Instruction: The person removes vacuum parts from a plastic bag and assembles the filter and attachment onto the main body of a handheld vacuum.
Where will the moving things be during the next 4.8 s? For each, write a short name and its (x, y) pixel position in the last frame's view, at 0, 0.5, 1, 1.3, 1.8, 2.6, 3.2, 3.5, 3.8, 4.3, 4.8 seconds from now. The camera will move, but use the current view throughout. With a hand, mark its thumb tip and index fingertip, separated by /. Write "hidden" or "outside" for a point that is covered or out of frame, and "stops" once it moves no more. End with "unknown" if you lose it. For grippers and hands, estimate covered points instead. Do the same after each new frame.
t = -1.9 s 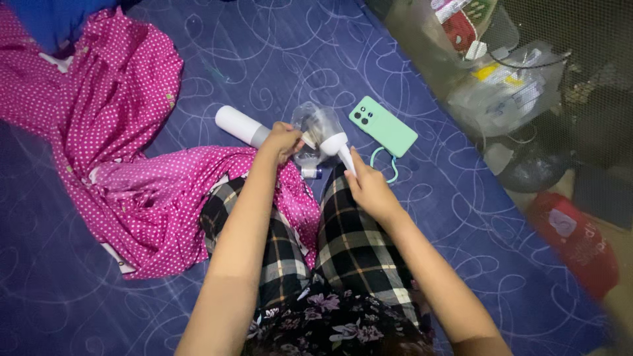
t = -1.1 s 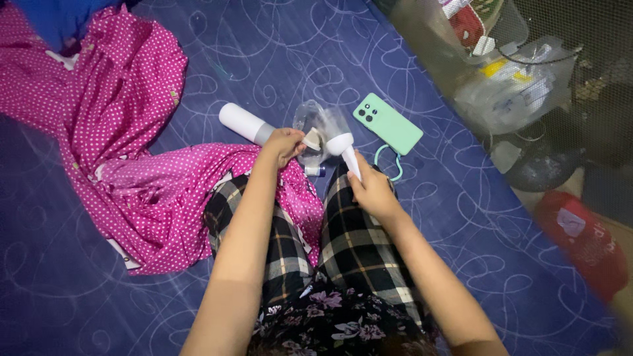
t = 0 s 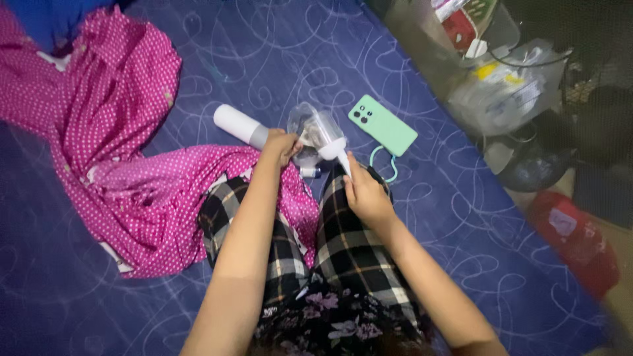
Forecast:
clear dust cup with white nozzle: (334, 149) (330, 154) (328, 148) (324, 149) (327, 148) (332, 147) (333, 151) (343, 140) (350, 132) (353, 140) (358, 150)
small cone-shaped vacuum filter: (308, 139) (308, 136) (307, 141) (304, 138) (307, 140) (307, 134) (303, 139) (302, 142) (303, 145) (293, 154) (304, 135)
left hand: (297, 135)/(292, 133) (295, 139)/(286, 132) (296, 142)/(285, 133) (298, 140)/(289, 131) (299, 140)/(295, 134) (298, 138)/(291, 131) (294, 136)/(285, 132) (289, 138)/(285, 135) (283, 146)/(289, 140) (273, 152)/(280, 147) (292, 128)/(293, 125)
right hand: (346, 180)/(350, 154) (343, 179)/(347, 154) (338, 178)/(343, 151) (337, 175)/(341, 150) (340, 174)/(345, 148) (348, 174)/(350, 149) (347, 175)/(348, 154) (356, 165)/(358, 143) (363, 157)/(358, 140) (372, 156)/(360, 151) (384, 165)/(370, 159)

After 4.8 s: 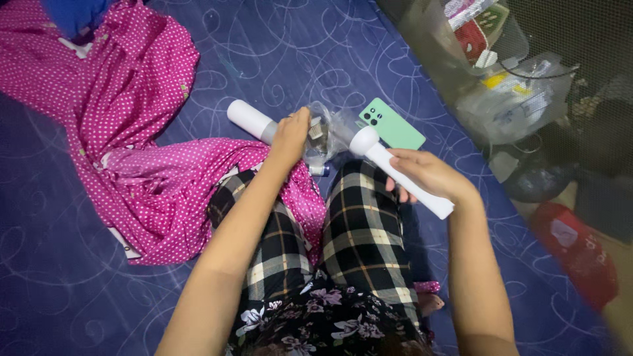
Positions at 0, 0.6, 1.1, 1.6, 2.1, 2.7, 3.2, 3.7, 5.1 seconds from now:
clear dust cup with white nozzle: (369, 145) (396, 122) (366, 123) (365, 119) (405, 102) (425, 97) (414, 108) (388, 129) (349, 110)
small cone-shaped vacuum filter: (315, 130) (311, 134) (306, 139) (321, 145) (320, 150) (317, 146) (315, 119) (315, 103) (270, 115)
left hand: (305, 122)/(305, 120) (299, 132)/(302, 122) (296, 132)/(305, 123) (318, 132)/(323, 129) (315, 141)/(319, 138) (314, 138)/(317, 135) (306, 108)/(310, 101) (298, 100)/(303, 84) (260, 120)/(261, 109)
right hand: (394, 161)/(380, 155) (430, 146)/(409, 133) (396, 142)/(377, 133) (393, 139)/(376, 131) (433, 129)/(411, 116) (453, 129)/(429, 112) (425, 142)/(423, 115) (392, 163)/(404, 131) (291, 139)/(287, 98)

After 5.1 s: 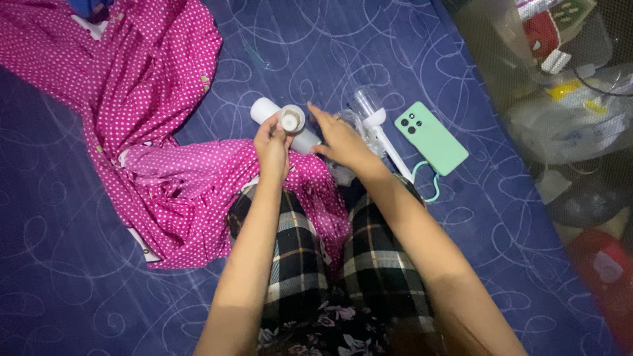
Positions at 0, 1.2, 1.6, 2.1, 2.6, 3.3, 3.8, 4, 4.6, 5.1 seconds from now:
clear dust cup with white nozzle: (377, 123) (377, 123) (377, 123) (384, 119) (409, 125) (408, 135) (405, 143) (397, 148) (375, 140) (374, 138)
small cone-shaped vacuum filter: (291, 120) (308, 133) (302, 132) (328, 114) (370, 87) (395, 96) (317, 136) (306, 144) (318, 121) (319, 126)
left hand: (280, 125)/(282, 113) (296, 139)/(297, 129) (290, 137)/(290, 127) (314, 116)/(313, 107) (352, 83)/(352, 76) (377, 102)/(377, 95) (308, 134)/(304, 130) (297, 142)/(293, 138) (312, 115)/(312, 114) (323, 117)/(327, 105)
right hand: (313, 149)/(312, 106) (367, 131)/(366, 104) (389, 129)/(400, 96) (388, 151)/(396, 133) (407, 159)/(414, 146) (406, 169)/(413, 153) (415, 175)/(419, 160) (408, 178)/(411, 162) (387, 166)/(388, 154) (388, 163)/(388, 149)

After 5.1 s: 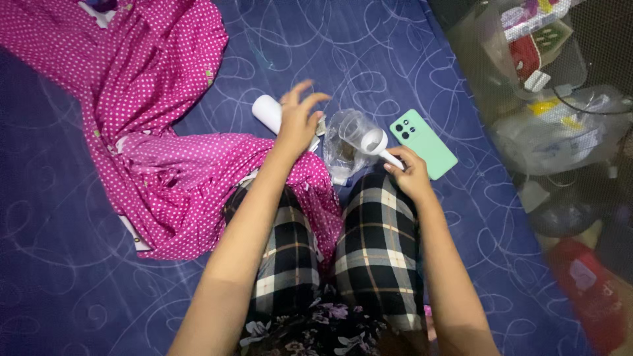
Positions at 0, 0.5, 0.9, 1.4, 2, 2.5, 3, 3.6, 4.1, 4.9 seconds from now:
clear dust cup with white nozzle: (373, 141) (373, 157) (387, 161) (401, 164) (409, 162) (411, 157) (424, 145) (420, 136) (454, 137) (454, 106)
small clear plastic bag with dust: (345, 148) (349, 144) (347, 147) (348, 149) (347, 149) (349, 146) (355, 157) stops
left hand: (325, 116)/(329, 104) (343, 158)/(345, 147) (331, 138)/(331, 137) (322, 128)/(320, 127) (326, 129)/(323, 127) (341, 146)/(341, 140) (332, 138)/(349, 100) (323, 149)/(331, 127) (349, 154)/(347, 141) (309, 118)/(316, 105)
right hand: (385, 167)/(386, 154) (392, 178)/(389, 164) (405, 184)/(403, 168) (419, 186)/(416, 170) (438, 185)/(428, 169) (441, 184)/(431, 165) (450, 180)/(444, 160) (429, 173)/(435, 152) (465, 177)/(470, 155) (461, 148)/(469, 122)

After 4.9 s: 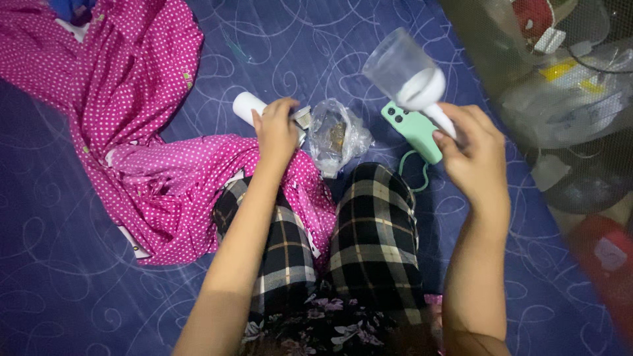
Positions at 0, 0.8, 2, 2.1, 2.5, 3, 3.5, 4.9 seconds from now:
clear dust cup with white nozzle: (421, 91) (362, 126) (369, 145) (368, 145) (364, 147) (361, 146) (364, 144) (359, 145)
small cone-shaped vacuum filter: (302, 118) (319, 92) (349, 140) (349, 140) (348, 143) (350, 150) (356, 146) (348, 143)
left hand: (290, 120)/(296, 107) (309, 102)/(304, 90) (339, 141)/(338, 126) (341, 141)/(340, 128) (336, 143)/(335, 128) (336, 155)/(337, 140) (339, 153)/(348, 137) (340, 137)/(341, 117)
right hand: (436, 135)/(439, 106) (379, 157)/(377, 135) (380, 174)/(378, 154) (380, 174)/(378, 155) (373, 174)/(372, 155) (368, 175)/(366, 157) (366, 175)/(366, 154) (361, 175)/(361, 155)

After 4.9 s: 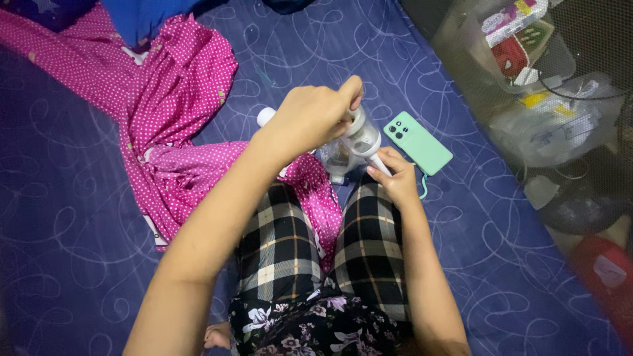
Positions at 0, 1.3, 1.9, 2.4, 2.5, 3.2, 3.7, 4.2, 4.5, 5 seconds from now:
clear dust cup with white nozzle: (367, 143) (377, 140) (369, 135) (381, 137) (384, 137) (398, 150) (395, 154) (388, 151) (385, 147) (375, 131)
small cone-shaped vacuum filter: (355, 125) (361, 127) (348, 128) (355, 134) (356, 132) (369, 145) (370, 148) (363, 147) (361, 144) (352, 130)
white and grey vacuum body: (266, 118) (291, 129) (281, 110) (291, 125) (291, 126) (299, 131) (303, 134) (299, 133) (299, 129) (290, 121)
left hand: (349, 121)/(351, 100) (296, 136)/(305, 128) (291, 137)/(297, 101) (299, 150)/(309, 110) (299, 150)/(310, 110) (309, 150)/(325, 116) (317, 143)/(330, 119) (314, 145)/(328, 120) (312, 143)/(325, 118) (301, 137)/(314, 109)
right hand: (368, 171)/(369, 153) (386, 162)/(388, 150) (384, 155)/(382, 141) (401, 155)/(394, 138) (406, 155)/(397, 138) (384, 171)/(382, 124) (366, 171)/(386, 125) (360, 171)/(379, 127) (358, 168)/(375, 128) (351, 156)/(362, 116)

